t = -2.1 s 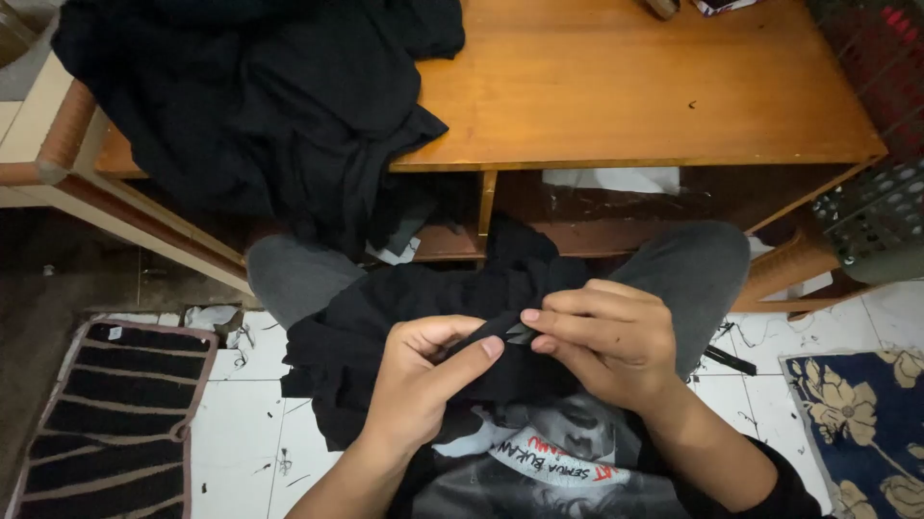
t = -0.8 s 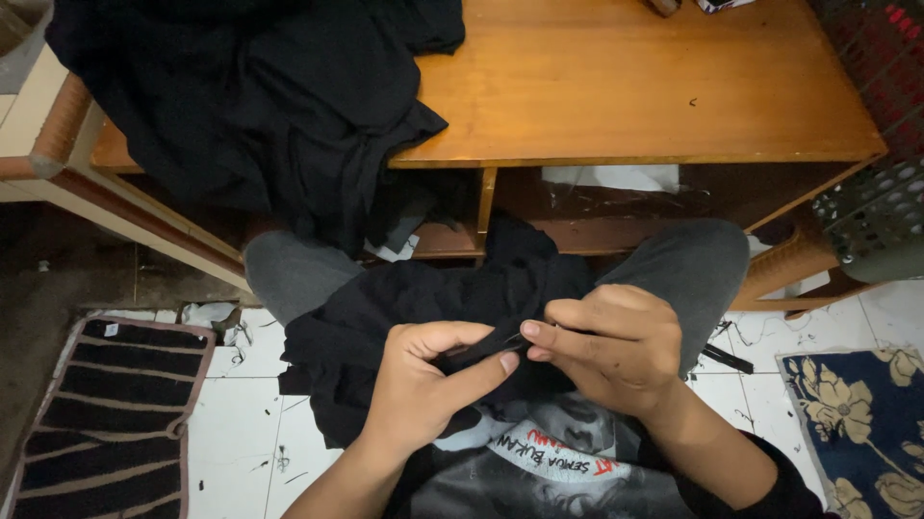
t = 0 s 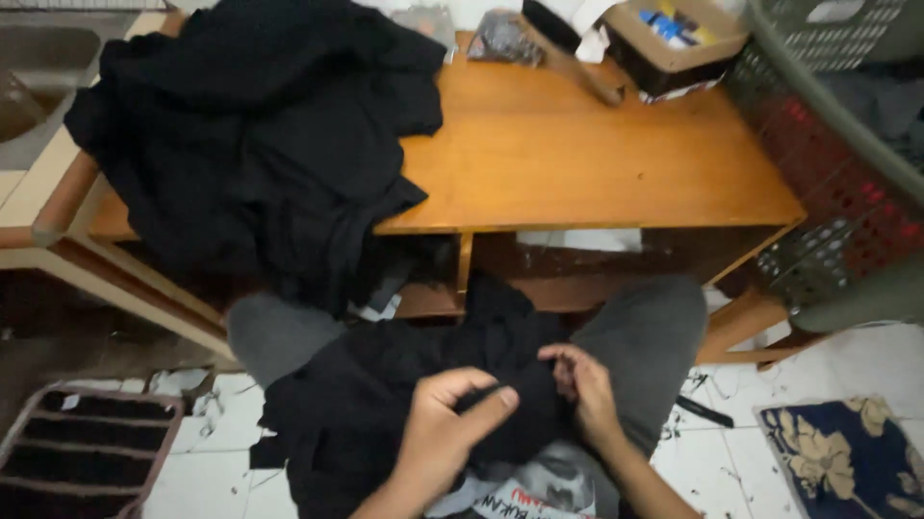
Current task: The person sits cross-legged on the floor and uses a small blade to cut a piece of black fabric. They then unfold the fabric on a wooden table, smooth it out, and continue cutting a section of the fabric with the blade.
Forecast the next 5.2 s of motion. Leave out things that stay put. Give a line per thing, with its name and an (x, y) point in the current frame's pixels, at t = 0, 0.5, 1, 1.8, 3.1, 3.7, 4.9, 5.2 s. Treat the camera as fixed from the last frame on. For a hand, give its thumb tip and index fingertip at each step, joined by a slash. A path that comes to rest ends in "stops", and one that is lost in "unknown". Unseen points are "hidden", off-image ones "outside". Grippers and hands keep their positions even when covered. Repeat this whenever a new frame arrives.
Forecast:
black garment: (411, 378) (415, 398) (401, 411) (387, 412) (400, 403) (399, 400) (392, 400) (393, 395)
small thread snips: (563, 372) (552, 343) (563, 357) (557, 453) (511, 429) (494, 432) (503, 418) (507, 406)
left hand: (514, 394)/(504, 399) (580, 421)/(586, 441) (529, 412)/(533, 426) (499, 441)/(470, 483) (480, 412)/(409, 471) (476, 406)/(422, 467) (485, 404)/(435, 453) (483, 414)/(489, 409)
right hand: (581, 360)/(542, 354) (560, 330)/(532, 336) (576, 355)/(554, 351) (582, 409)/(576, 426) (537, 387)/(546, 405) (518, 386)/(533, 400) (524, 369)/(561, 403) (529, 358)/(564, 395)

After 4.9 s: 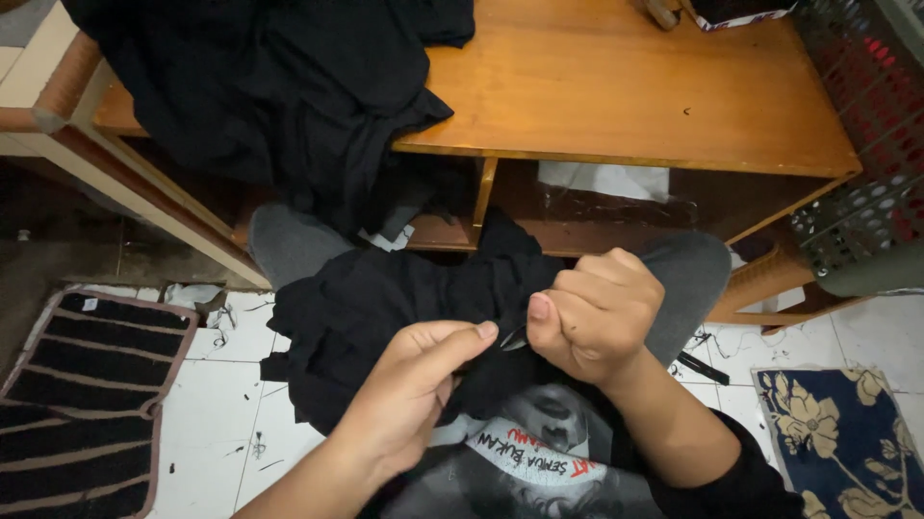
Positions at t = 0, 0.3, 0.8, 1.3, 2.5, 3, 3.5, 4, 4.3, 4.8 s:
small thread snips: (515, 340) (520, 330) (518, 338) (515, 342) (513, 339) (508, 344) (504, 344) (506, 339) (496, 345) (511, 335)
left hand: (497, 329)/(443, 369) (493, 339)/(499, 335) (490, 328)/(496, 348) (492, 323)/(460, 368) (491, 322)/(426, 365) (494, 322)/(444, 372) (494, 322)/(469, 368) (496, 319)/(446, 370) (494, 318)/(445, 368) (487, 316)/(488, 344)
right hand: (543, 292)/(575, 331) (549, 283)/(579, 325) (541, 289)/(564, 326) (542, 284)/(565, 329) (540, 287)/(566, 330) (536, 294)/(564, 332) (533, 299)/(555, 331) (531, 289)/(566, 333) (518, 296)/(547, 332) (537, 279)/(575, 329)

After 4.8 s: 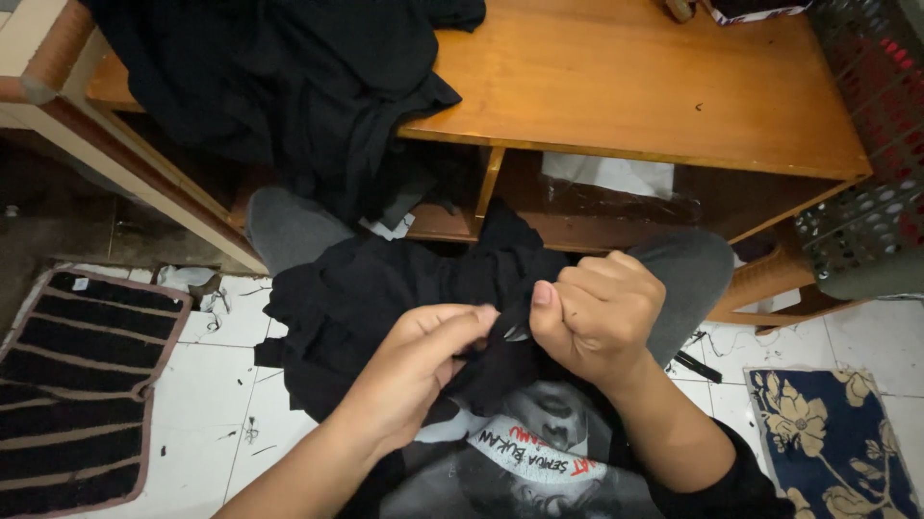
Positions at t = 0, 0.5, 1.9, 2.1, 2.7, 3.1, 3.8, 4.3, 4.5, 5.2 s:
black garment: (404, 300) (407, 299) (406, 298) (406, 298) (404, 297) (402, 298) (399, 299) (436, 316) (441, 317) (418, 328)
small thread snips: (517, 333) (520, 320) (514, 323) (512, 327) (512, 327) (508, 325) (559, 310) (573, 311) (571, 314) (508, 305)
left hand: (491, 312)/(492, 341) (506, 344)/(491, 335) (511, 341)/(452, 369) (511, 343)/(436, 369) (513, 344)/(472, 372) (510, 341)/(442, 369) (506, 344)/(492, 327) (441, 304)/(448, 305) (398, 272)/(411, 274) (388, 293)/(407, 294)
right hand: (547, 277)/(582, 328) (539, 260)/(576, 314) (543, 263)/(570, 322) (540, 269)/(575, 326) (542, 267)/(576, 327) (538, 269)/(577, 327) (578, 254)/(563, 296) (509, 314)/(562, 325) (508, 319)/(561, 327) (507, 315)/(511, 305)

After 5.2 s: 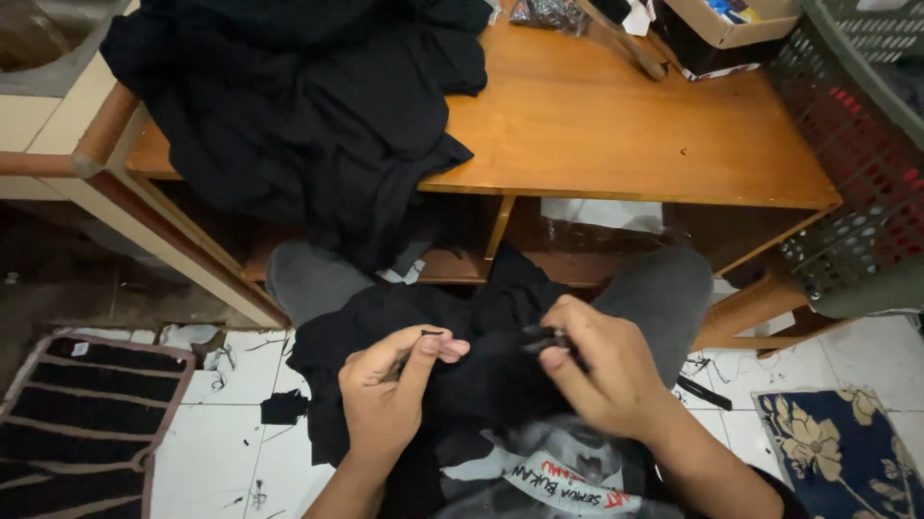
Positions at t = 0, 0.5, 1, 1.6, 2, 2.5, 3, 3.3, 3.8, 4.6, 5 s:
black garment: (462, 368) (434, 365) (428, 375) (431, 379) (432, 385) (446, 371) (470, 361) (505, 351) (491, 201) (411, 95) (404, 84)
small thread snips: (546, 340) (487, 360) (470, 361) (466, 365) (469, 367) (577, 311) (589, 341) (902, 306) (774, 148) (664, 11) (668, 18)
left hand: (433, 335)/(449, 335) (414, 336)/(429, 332) (420, 348)/(430, 338) (420, 344)/(431, 334) (414, 345)/(428, 336) (316, 309)/(272, 244) (458, 382)/(464, 386) (421, 361)/(399, 368) outside outside outside
right hand: (547, 350)/(547, 340) (483, 371)/(480, 344) (468, 368)/(466, 349) (466, 367)/(465, 354) (465, 370)/(465, 357) (558, 307)/(550, 305) (555, 344)/(565, 344) (813, 242)/(833, 293) unknown

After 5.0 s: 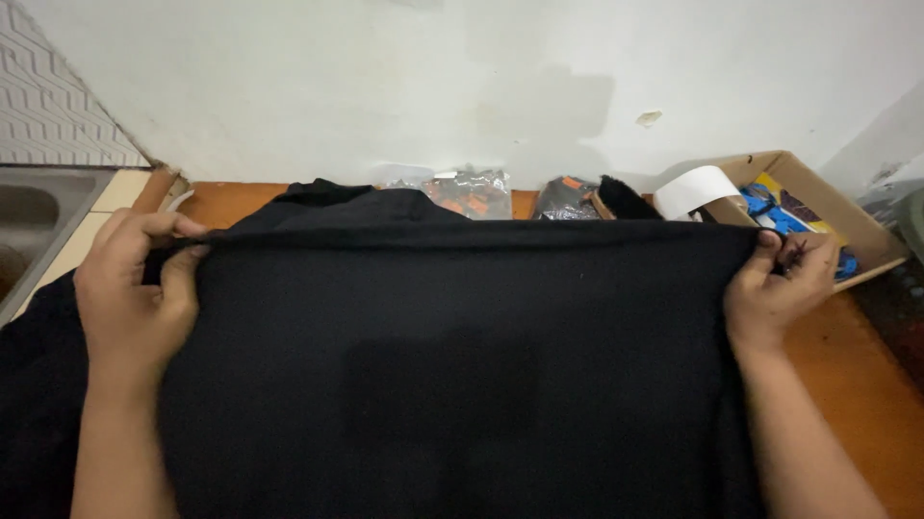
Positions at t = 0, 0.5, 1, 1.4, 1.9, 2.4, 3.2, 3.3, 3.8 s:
black garment: (462, 375) (466, 382) (489, 509) outside outside outside outside outside outside
small thread snips: (794, 254) (770, 246) (854, 290) hidden hidden hidden (778, 318) stops
left hand: (188, 247)/(193, 233) (192, 233)/(198, 230) (23, 468)/(12, 498) outside outside outside unknown
right hand: (780, 230)/(784, 259) (754, 229)/(776, 250) (858, 291)/(877, 302) (792, 293)/(788, 283) (787, 334)/(803, 340) (749, 337)/(762, 323) outside outside outside

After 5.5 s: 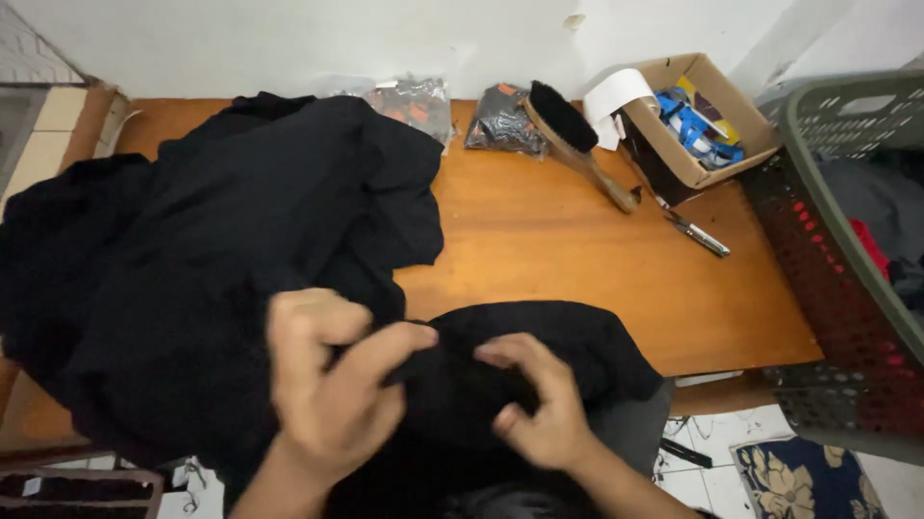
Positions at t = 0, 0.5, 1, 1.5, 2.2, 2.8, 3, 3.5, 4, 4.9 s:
black garment: (476, 396) (373, 425) (466, 233) (444, 303) (449, 324) (500, 333) (502, 335) (489, 340) (484, 340) (469, 333)
right hand: (495, 406)/(484, 360) (495, 446)/(463, 413) (827, 16)/outside (700, 258)/(721, 209) (677, 257)/(669, 260) (763, 306)/(801, 260) (792, 295)/(773, 266) (717, 290)/(712, 253) (706, 286)/(727, 276) (710, 302)/(767, 259)

